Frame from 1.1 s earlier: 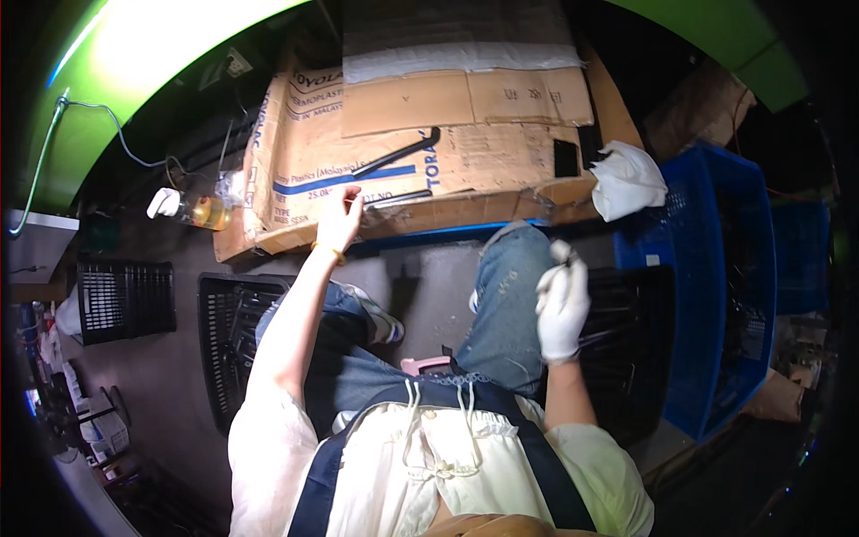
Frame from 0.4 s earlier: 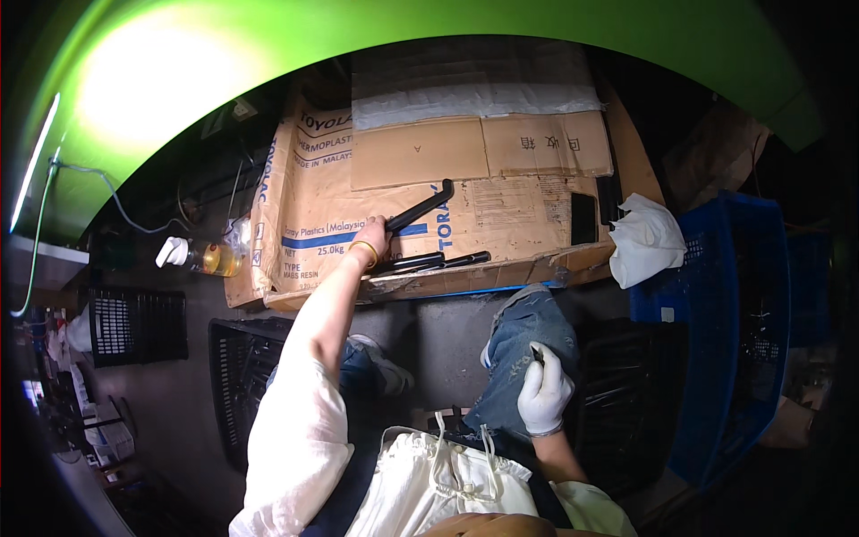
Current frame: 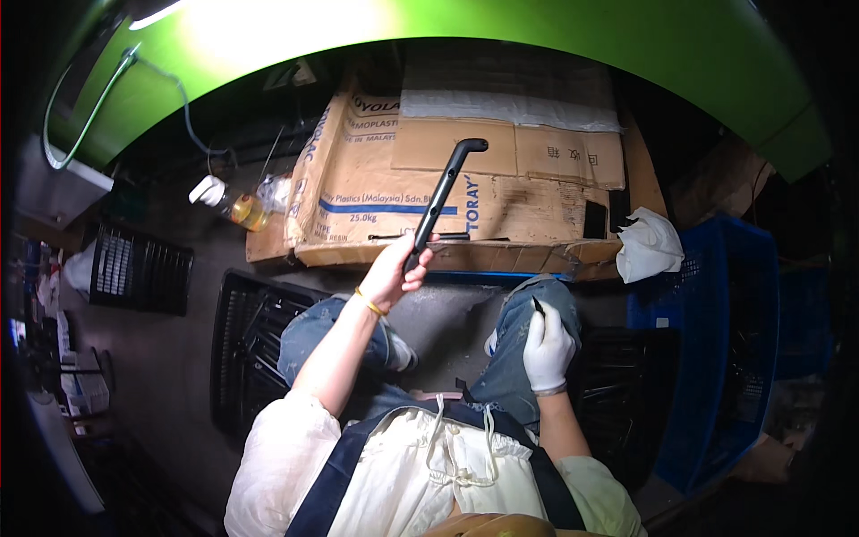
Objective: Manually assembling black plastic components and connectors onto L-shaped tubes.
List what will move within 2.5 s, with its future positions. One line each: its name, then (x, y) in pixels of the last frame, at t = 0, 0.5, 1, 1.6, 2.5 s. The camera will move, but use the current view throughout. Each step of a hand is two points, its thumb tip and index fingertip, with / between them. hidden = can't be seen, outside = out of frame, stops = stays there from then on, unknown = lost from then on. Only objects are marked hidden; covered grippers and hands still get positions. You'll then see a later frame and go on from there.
black L-shaped plastic tube: (439, 199) (410, 277) (446, 323) (453, 332) (459, 330)
small dark trimming blade: (538, 307) (446, 340) (415, 380) stops
left hand: (412, 233)/(435, 237) (405, 347)/(411, 300) (381, 345)/(427, 336) (386, 348)/(432, 346) (393, 352)/(435, 348)
right hand: (536, 314)/(537, 303) (452, 349)/(447, 343) (427, 382)/(430, 381) (424, 389)/(430, 389) (427, 390)/(435, 389)

